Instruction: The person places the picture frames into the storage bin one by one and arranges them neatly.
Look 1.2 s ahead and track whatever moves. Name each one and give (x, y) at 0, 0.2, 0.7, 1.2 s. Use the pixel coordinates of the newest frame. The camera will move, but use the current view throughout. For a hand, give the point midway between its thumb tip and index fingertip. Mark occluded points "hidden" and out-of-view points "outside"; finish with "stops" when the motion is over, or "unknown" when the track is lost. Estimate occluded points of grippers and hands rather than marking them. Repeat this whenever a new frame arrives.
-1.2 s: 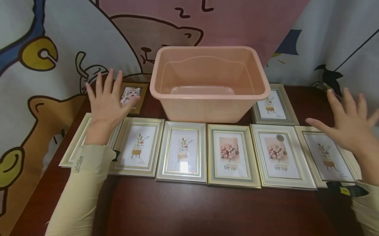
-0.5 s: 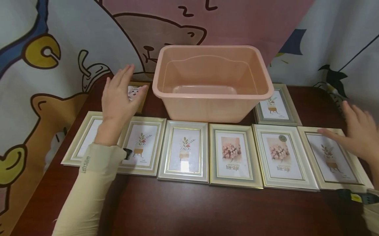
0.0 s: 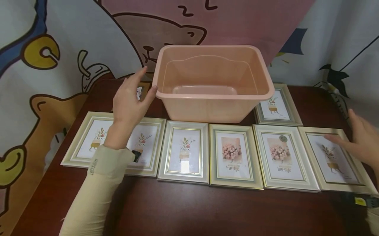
left hand: (155, 76) (160, 78) (164, 82) (163, 84)
right hand: (346, 122) (346, 123) (347, 128) (348, 129)

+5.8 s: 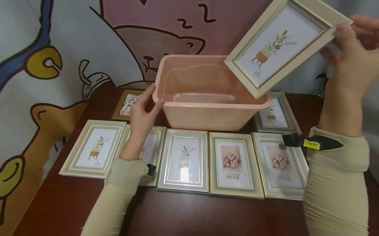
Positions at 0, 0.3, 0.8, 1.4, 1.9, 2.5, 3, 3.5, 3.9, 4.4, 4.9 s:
beige picture frame with plant print: hidden (269, 50) (253, 63) (248, 73) (248, 80) (252, 86) (250, 89) (250, 89) (251, 90) stops

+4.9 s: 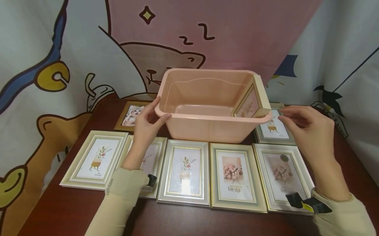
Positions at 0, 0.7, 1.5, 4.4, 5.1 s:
right hand: (287, 113) (304, 128) (308, 145) unknown

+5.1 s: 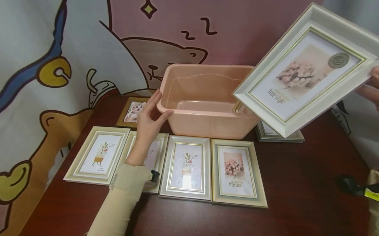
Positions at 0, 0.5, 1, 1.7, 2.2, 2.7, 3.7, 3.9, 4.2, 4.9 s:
white picture frame with rose print and round sticker: hidden (268, 62) (253, 67) (248, 87) (250, 91) (248, 95) stops

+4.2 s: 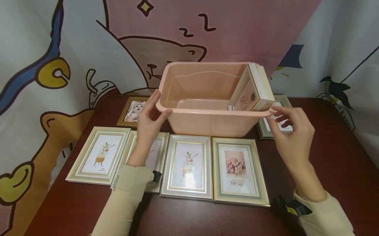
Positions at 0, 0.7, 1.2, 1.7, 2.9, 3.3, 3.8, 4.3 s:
gold and gray picture frame with rose print: (239, 170) (239, 170) (239, 170) (239, 170) (239, 172) (240, 173) (243, 174) (249, 157)
right hand: (277, 110) (275, 125) (267, 131) (262, 135) (255, 144) (263, 142) (273, 139) (294, 125)

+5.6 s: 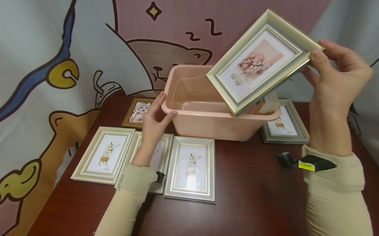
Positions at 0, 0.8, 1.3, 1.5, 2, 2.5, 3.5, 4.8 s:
gold and gray picture frame with rose print: (259, 64) (255, 75) (249, 88) (247, 93) (243, 96) (241, 97) (244, 97) (245, 97)
right hand: (321, 47) (299, 52) (274, 78) (267, 88) (261, 97) (259, 98) (256, 100) (304, 99)

